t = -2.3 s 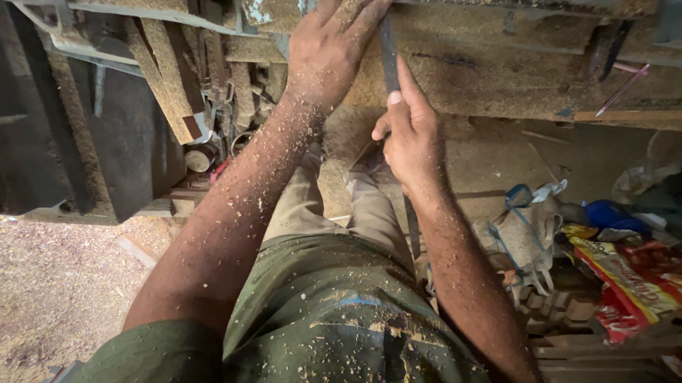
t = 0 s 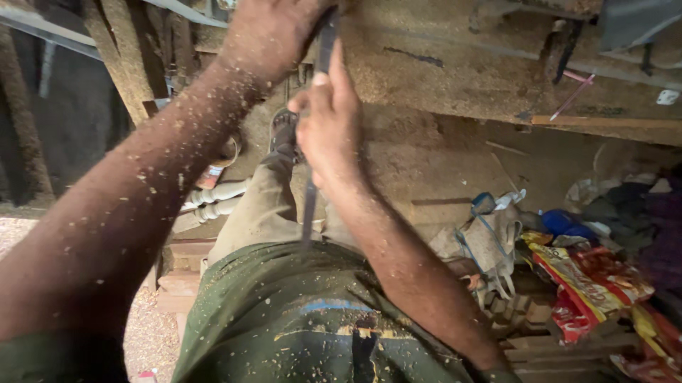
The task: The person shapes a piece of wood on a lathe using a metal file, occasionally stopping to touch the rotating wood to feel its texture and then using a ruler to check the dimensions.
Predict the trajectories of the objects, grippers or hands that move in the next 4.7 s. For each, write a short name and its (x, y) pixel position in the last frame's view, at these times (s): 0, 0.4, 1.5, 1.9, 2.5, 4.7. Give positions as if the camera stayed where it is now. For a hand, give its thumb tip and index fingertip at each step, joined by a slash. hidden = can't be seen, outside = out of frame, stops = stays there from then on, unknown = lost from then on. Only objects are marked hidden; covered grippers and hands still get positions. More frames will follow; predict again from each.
long flat metal file: (318, 122) (332, 121) (321, 126) (304, 131) (310, 125) (328, 130)
right hand: (317, 81)/(338, 45) (325, 80)/(338, 43) (309, 77)/(325, 36) (302, 77)/(320, 39) (305, 77)/(326, 38) (322, 83)/(338, 45)

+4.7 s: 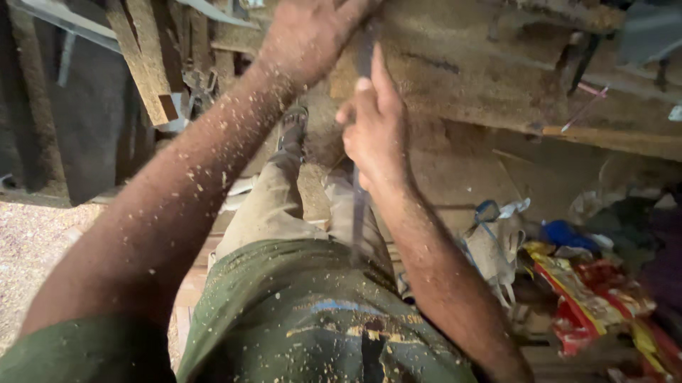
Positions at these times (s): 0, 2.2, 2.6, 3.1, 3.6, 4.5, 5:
long flat metal file: (361, 130) (372, 129) (372, 131) (336, 133) (341, 124) (365, 119) (363, 125)
right hand: (362, 82)/(379, 46) (371, 90)/(386, 54) (371, 88)/(387, 52) (343, 84)/(368, 49) (346, 85)/(368, 53) (363, 82)/(354, 78) (361, 88)/(349, 104)

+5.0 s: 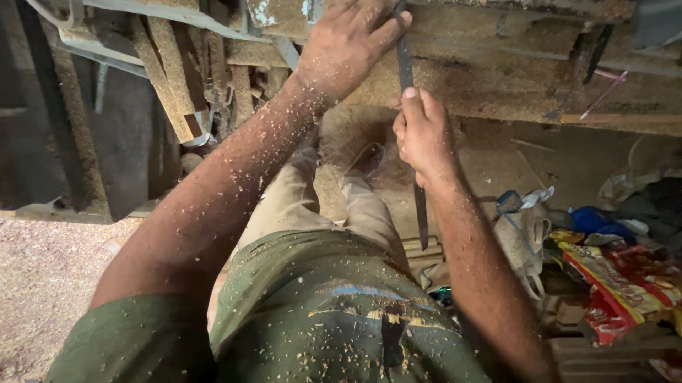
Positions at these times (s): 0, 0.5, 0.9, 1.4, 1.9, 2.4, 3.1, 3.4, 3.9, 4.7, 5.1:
long flat metal file: (412, 126) (459, 156) (482, 187) (406, 114) (411, 122) (403, 129) (380, 134) (377, 133) (372, 130) (383, 129) (371, 130)
left hand: (382, 43)/(402, 14) (394, 125)/(412, 111) (446, 216)/(441, 198) (379, 73)/(401, 39) (385, 54)/(409, 20) (392, 45)/(410, 15) (390, 43)/(408, 12) (393, 43)/(409, 11) (395, 39)/(405, 9) (375, 37)/(389, 9) (385, 38)/(388, 13)
right hand: (409, 91)/(396, 107) (457, 159)/(460, 152) (523, 164)/(512, 150) (411, 133)/(393, 144) (404, 136)/(411, 121) (402, 140)/(407, 113) (380, 132)/(388, 105) (376, 132)/(386, 105) (370, 131)/(382, 103) (381, 129)/(386, 103) (370, 130)/(377, 103)

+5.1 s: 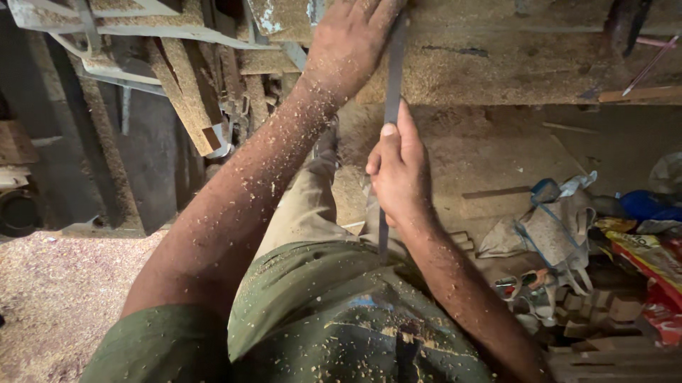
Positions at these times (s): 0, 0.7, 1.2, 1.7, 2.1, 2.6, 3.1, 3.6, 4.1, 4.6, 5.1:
long flat metal file: (390, 128) (385, 129) (384, 127) (395, 129) (396, 132) (421, 128) (425, 128) stops
left hand: (399, 24)/outside (402, 24)/outside (397, 23)/outside (369, 29)/(378, 7) (364, 32)/(374, 4) (409, 23)/outside (428, 28)/outside (424, 20)/outside (433, 27)/outside (447, 25)/outside (444, 26)/outside
right hand: (388, 129)/(395, 97) (381, 131)/(389, 99) (382, 129)/(389, 97) (389, 124)/(392, 92) (393, 124)/(395, 92) (420, 132)/(427, 103) (422, 132)/(430, 103) stops

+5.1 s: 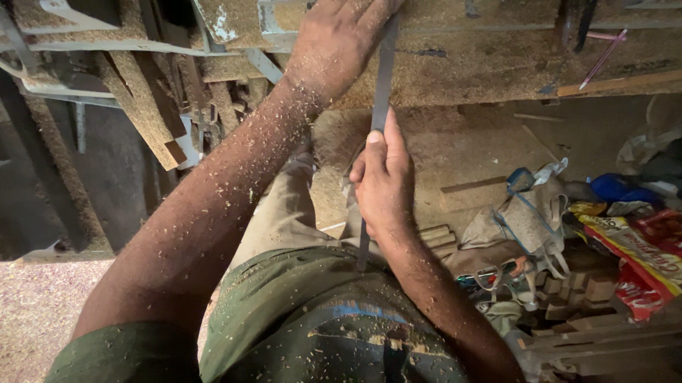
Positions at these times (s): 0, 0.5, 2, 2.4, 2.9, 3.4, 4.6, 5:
left hand: (385, 26)/outside (361, 25)/outside (375, 35)/outside (376, 34)/outside (375, 33)/outside (376, 29)/outside (340, 35)/outside (334, 31)/outside

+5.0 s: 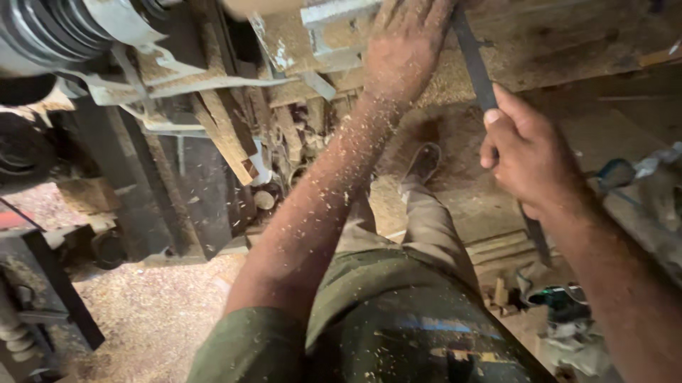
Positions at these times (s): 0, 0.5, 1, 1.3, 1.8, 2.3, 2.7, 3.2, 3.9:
long flat metal file: (493, 117) (492, 111) (495, 110) (530, 91) (536, 101) (545, 95) (525, 111) (530, 102) (618, 107)
left hand: (434, 26)/outside (418, 25)/outside (410, 42)/(419, 4) (429, 38)/(444, 5) (451, 29)/outside (447, 34)/outside (451, 34)/outside (435, 40)/outside (533, 62)/(568, 20)
right hand: (488, 116)/(482, 84) (480, 109)/(477, 81) (491, 110)/(491, 80) (533, 97)/(533, 65) (534, 98)/(521, 76) (542, 92)/(528, 71) (523, 107)/(512, 82) (527, 103)/(516, 81) (618, 123)/(617, 93)

